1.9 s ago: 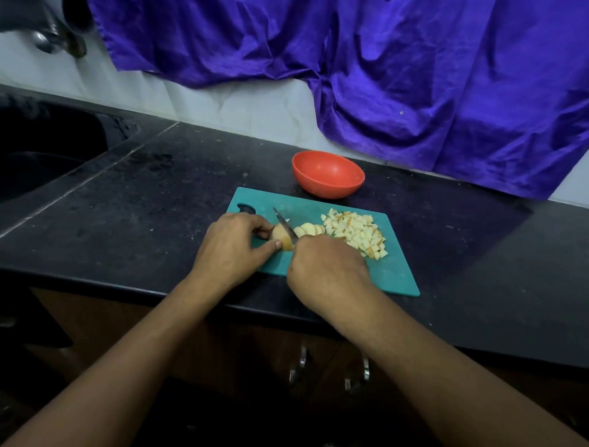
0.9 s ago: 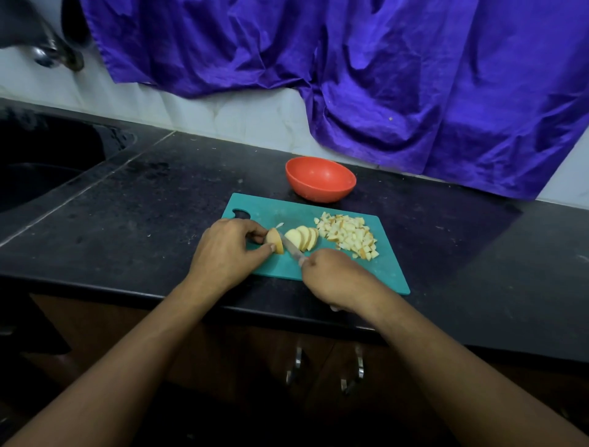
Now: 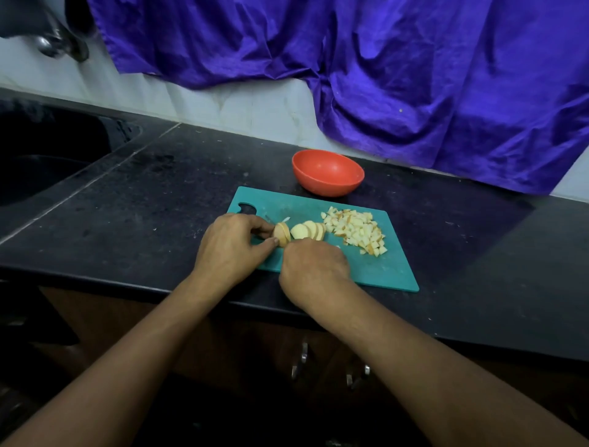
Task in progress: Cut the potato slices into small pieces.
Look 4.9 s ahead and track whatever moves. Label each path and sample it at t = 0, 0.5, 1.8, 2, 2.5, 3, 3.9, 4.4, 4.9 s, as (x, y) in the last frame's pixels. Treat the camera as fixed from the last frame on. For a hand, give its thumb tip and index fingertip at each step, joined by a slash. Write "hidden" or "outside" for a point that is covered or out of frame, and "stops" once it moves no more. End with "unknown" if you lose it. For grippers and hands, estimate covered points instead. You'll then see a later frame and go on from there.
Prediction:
red-handled knife: (288, 241) (297, 255) (295, 242) (300, 247) (302, 245) (338, 229) (292, 195) (327, 229) (306, 245)
stack of potato slices: (307, 231) (307, 231) (307, 231) (307, 231) (307, 231) (307, 231) (277, 207) (284, 209) (284, 209)
left hand: (277, 236)/(276, 223) (282, 234)/(274, 220) (274, 234)/(272, 231) (274, 236)/(272, 233) (286, 235)/(273, 225) (287, 236)/(273, 226) (285, 233)/(273, 225) (290, 235)/(278, 225) (294, 241)/(284, 230)
right hand: (289, 263)/(293, 257) (310, 279)/(311, 271) (303, 265)/(307, 260) (303, 259)/(309, 263) (305, 248)/(310, 268) (339, 234)/(340, 242) (273, 209)/(292, 204) (332, 235)/(324, 212) (309, 248)/(301, 221)

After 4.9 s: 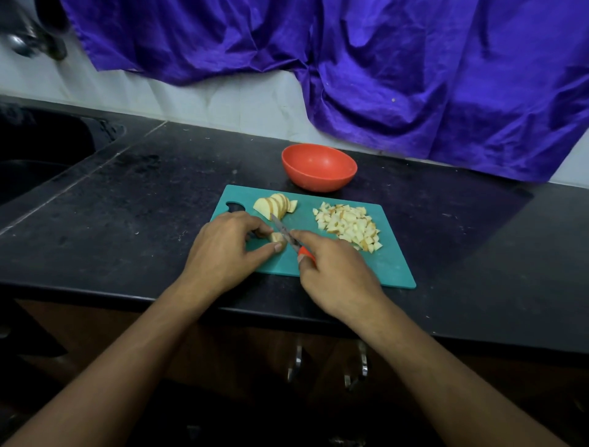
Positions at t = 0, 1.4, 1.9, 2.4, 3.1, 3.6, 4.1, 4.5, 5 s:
red-handled knife: (296, 244) (300, 250) (291, 253) (310, 252) (294, 249) (306, 259) (298, 252) (293, 251) (285, 242)
right hand: (299, 247)/(290, 218) (306, 254)/(295, 227) (293, 260)/(278, 229) (313, 259)/(302, 232) (297, 255)/(282, 229) (310, 264)/(298, 237) (303, 259)/(292, 227) (299, 256)/(287, 224) (290, 254)/(280, 218)

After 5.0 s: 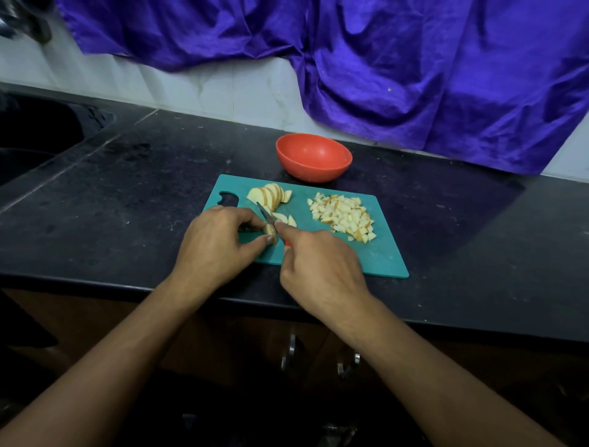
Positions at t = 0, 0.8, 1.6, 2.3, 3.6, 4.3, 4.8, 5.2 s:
red-handled knife: (279, 231) (300, 254) (308, 216) (297, 210) (329, 228) (321, 247) (307, 246) (324, 248)
potato chunk: (269, 231) (270, 232) (270, 229) (271, 228) (287, 232) (292, 241) stops
left hand: (272, 233)/(265, 220) (271, 234)/(264, 218) (281, 234)/(269, 207) (279, 233)/(275, 215) (288, 231)/(280, 225) (291, 240)/(286, 233) stops
right hand: (284, 243)/(273, 207) (302, 256)/(290, 232) (294, 223)/(304, 225) (296, 223)/(297, 225) (337, 234)/(328, 216) (328, 255)/(315, 226) (319, 269)/(307, 231) (331, 258)/(319, 226)

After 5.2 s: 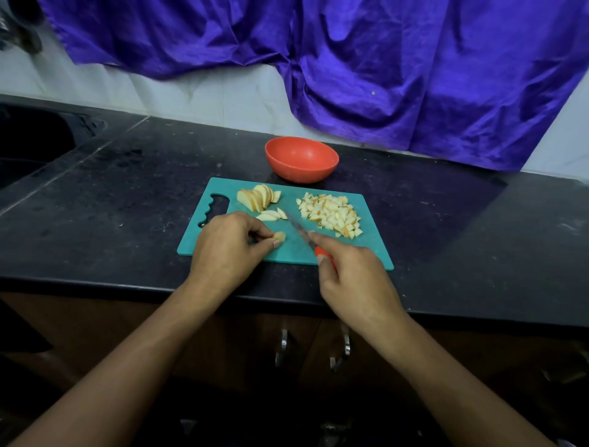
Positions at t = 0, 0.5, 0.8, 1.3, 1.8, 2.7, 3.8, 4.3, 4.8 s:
red-handled knife: (311, 243) (290, 240) (285, 235) (308, 243) (285, 239) (295, 253) (336, 227) (317, 240) (289, 242)
small potato sliver: hidden hidden hidden hidden hidden (281, 214) hidden (277, 234) (276, 234)
left hand: (283, 235)/(274, 231) (280, 236)/(272, 236) (279, 237)/(272, 235) (280, 238)/(272, 233) (273, 239)/(270, 235) (256, 231)/(261, 216) (285, 212)/(289, 208) (280, 230)/(276, 224) (274, 232)/(271, 230)
right hand: (318, 252)/(306, 222) (299, 251)/(287, 220) (293, 248)/(284, 216) (316, 250)/(305, 224) (291, 248)/(282, 216) (303, 260)/(289, 232) (345, 240)/(338, 219) (326, 249)/(316, 226) (305, 256)/(290, 227)

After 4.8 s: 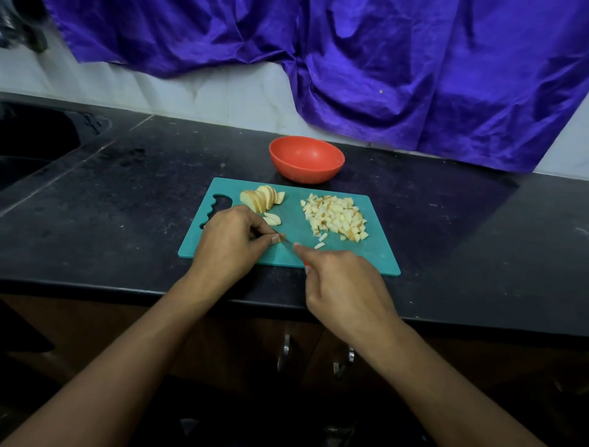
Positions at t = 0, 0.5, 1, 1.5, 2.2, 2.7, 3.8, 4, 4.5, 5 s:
red-handled knife: (292, 245) (319, 245) (336, 239) (336, 240) (336, 239) (319, 239) (285, 236) (294, 239) (293, 240) (288, 240)
left hand: (277, 234)/(274, 232) (266, 226)/(268, 215) (267, 222)/(275, 201) (270, 225)/(263, 220) (272, 228)/(267, 222) (276, 227)/(265, 225) (268, 228)/(265, 226) stops
right hand: (308, 261)/(294, 230) (326, 252)/(313, 227) (343, 246)/(331, 224) (344, 248)/(333, 224) (342, 248)/(333, 224) (326, 248)/(316, 221) (296, 256)/(287, 221) (304, 248)/(293, 219) (301, 246)/(290, 218) (295, 246)/(284, 218)

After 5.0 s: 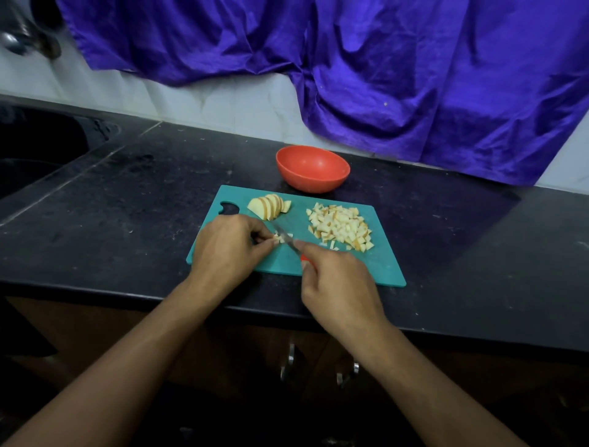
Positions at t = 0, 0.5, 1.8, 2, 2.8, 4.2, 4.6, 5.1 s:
red-handled knife: (296, 249) (287, 247) (285, 258) (335, 245) (321, 233) (295, 237) (293, 252) (317, 246)
half-round potato slice: hidden hidden (257, 208) (257, 208) (259, 208) (280, 237) stops
left hand: (277, 236)/(272, 231) (278, 237)/(271, 234) (249, 227)/(254, 218) (252, 230)/(258, 222) (251, 215)/(258, 198) (278, 239)/(275, 234) stops
right hand: (303, 256)/(292, 227) (294, 255)/(284, 224) (302, 270)/(286, 244) (345, 252)/(333, 230) (328, 243)/(321, 216) (303, 241)/(291, 218) (306, 271)/(295, 238) (321, 253)/(312, 225)

